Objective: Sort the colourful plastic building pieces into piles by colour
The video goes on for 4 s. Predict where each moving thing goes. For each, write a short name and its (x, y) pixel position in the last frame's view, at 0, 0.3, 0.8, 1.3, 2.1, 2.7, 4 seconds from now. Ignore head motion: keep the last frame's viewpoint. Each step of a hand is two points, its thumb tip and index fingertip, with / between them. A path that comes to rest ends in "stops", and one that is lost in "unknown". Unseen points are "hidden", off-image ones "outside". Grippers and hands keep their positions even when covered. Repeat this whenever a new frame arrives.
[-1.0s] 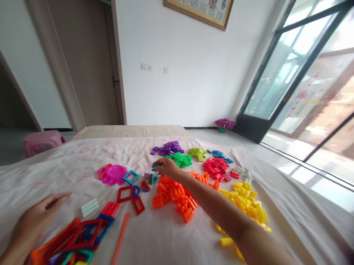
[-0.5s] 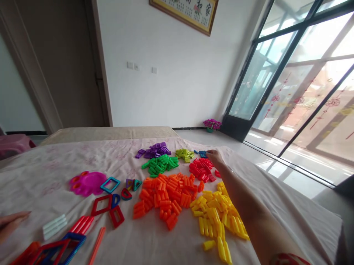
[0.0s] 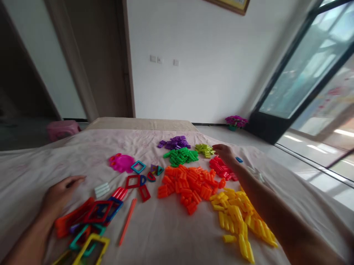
dark blue square tile: (112, 208) (112, 208) (105, 212) (122, 194) (120, 180) (122, 181) (124, 179)
teal and blue square tile: hidden hidden hidden (124, 181) (135, 176) (130, 187) (126, 183)
left hand: (80, 183)/(82, 181) (80, 181)/(83, 179) (79, 181)/(82, 179) (83, 179)/(87, 176) (115, 180)/(119, 179) (116, 179)/(121, 179) (119, 181)/(122, 181)
right hand: (208, 151)/(205, 149) (159, 174)/(154, 175) (101, 225)/(89, 210) (118, 188)/(119, 187) (133, 178)/(132, 183) (127, 183)/(125, 186) (130, 186)/(121, 186)

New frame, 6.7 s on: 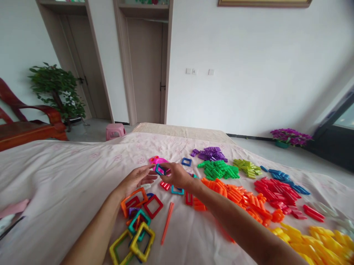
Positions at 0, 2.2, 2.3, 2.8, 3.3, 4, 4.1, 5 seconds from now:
teal and blue square tile: (178, 189) (178, 189) (178, 189) (178, 189) (174, 191) (172, 188) (172, 188) (166, 185)
small yellow square tile: hidden hidden hidden hidden hidden (168, 201) (166, 201) (161, 181)
left hand: (149, 169)/(156, 167) (130, 172)/(129, 167) (130, 173)/(129, 168) (132, 173)/(131, 169) (141, 168)/(141, 165) (168, 191)/(172, 185) (168, 195)/(173, 188) (159, 175)/(160, 173)

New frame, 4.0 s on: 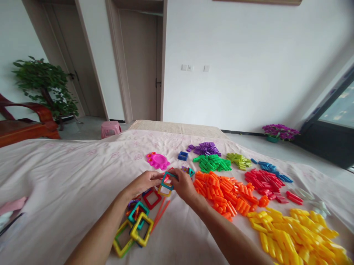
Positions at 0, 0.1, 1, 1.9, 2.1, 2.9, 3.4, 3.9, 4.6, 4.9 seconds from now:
teal and blue square tile: (169, 180) (168, 181) (163, 177) (183, 154) stops
small yellow square tile: (165, 191) (163, 192) (158, 174) (163, 183) (164, 186) stops
yellow and purple triangle tile: hidden hidden hidden hidden (186, 169) (179, 167) (160, 167) (160, 169) (160, 167) (163, 168)
green triangle tile: hidden hidden hidden hidden hidden hidden hidden (168, 168) (168, 201) (168, 201)
left hand: (164, 182)/(169, 178) (165, 186)/(170, 180) (156, 169)/(157, 167) (162, 180)/(164, 175) (165, 184)/(166, 178) (161, 182)/(164, 175) (162, 170)/(165, 164) (158, 169)/(163, 169) (159, 170)/(160, 162) (162, 173)/(163, 165)
right hand: (171, 178)/(167, 176) (170, 177)/(167, 175) (168, 182)/(164, 182) (186, 164)/(184, 162) (187, 173)/(186, 167) (180, 172)/(176, 168) (161, 173)/(161, 167) (167, 169)/(166, 167) (167, 175)/(166, 167) (164, 175)/(162, 170)

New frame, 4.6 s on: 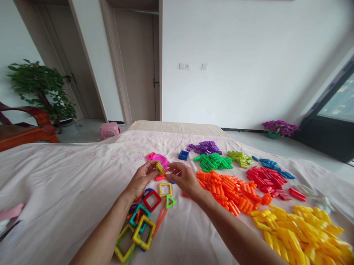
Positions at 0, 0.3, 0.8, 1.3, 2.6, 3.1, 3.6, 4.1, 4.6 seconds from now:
yellow and purple triangle tile: (160, 169) (163, 170) (182, 164) stops
teal triangle tile: (191, 175) (191, 175) (191, 175) (188, 174) (164, 170) (168, 174) (162, 193) stops
small red wedge tile: (188, 179) (188, 179) (188, 179) (188, 179) (162, 173) (157, 173) (156, 168) (159, 169) hidden
left hand: (159, 172)/(160, 163) (162, 174)/(163, 166) (138, 165)/(136, 161) (133, 169)/(131, 166) (161, 172)/(159, 166) (158, 169)/(156, 164) (158, 171)/(158, 164) (161, 172)/(162, 164) (133, 162)/(132, 159)
right hand: (167, 176)/(167, 168) (165, 176)/(162, 171) (186, 164)/(185, 162) (191, 177)/(188, 172) (169, 174)/(163, 164) (169, 176)/(168, 170) (169, 180)/(167, 174) (158, 174)/(157, 163) (185, 164)/(184, 159)

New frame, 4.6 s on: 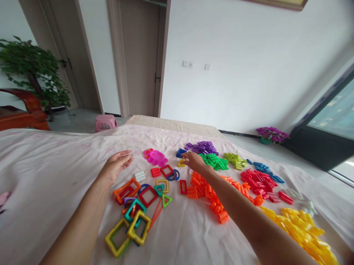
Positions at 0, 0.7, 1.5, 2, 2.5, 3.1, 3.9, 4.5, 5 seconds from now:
small yellow square tile: (162, 186) (162, 186) hidden hidden (157, 182) (150, 186) stops
teal triangle tile: (159, 189) (158, 190) (166, 179) (162, 180) (160, 174) (185, 165) hidden hidden (183, 172)
blue semicircle tile: (175, 175) (175, 175) (175, 175) (175, 175) (175, 175) (175, 175) (171, 178) (164, 180) (164, 181)
left hand: (132, 156)/(130, 153) (125, 163)/(122, 160) (122, 164)/(120, 161) stops
right hand: (183, 162)/(182, 157) (159, 184)/(155, 179) (170, 178)/(164, 177) (159, 189)/(158, 180) (159, 181)/(159, 174) (186, 170)/(182, 163) (175, 180)/(172, 171) (171, 182)/(162, 175) (169, 182)/(161, 177)

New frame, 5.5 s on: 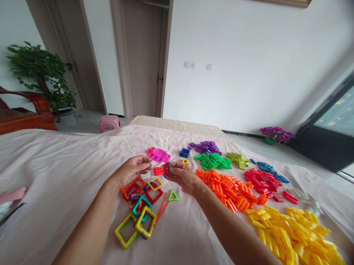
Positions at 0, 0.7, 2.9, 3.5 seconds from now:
blue semicircle tile: (169, 169) (168, 175) (174, 179) (169, 173)
left hand: (149, 165)/(150, 162) (152, 167)/(151, 165) (171, 176)/(168, 177) (166, 172)/(165, 173)
right hand: (170, 170)/(167, 166) (172, 177)/(167, 173) (176, 167)/(169, 161) (167, 176)/(164, 174)

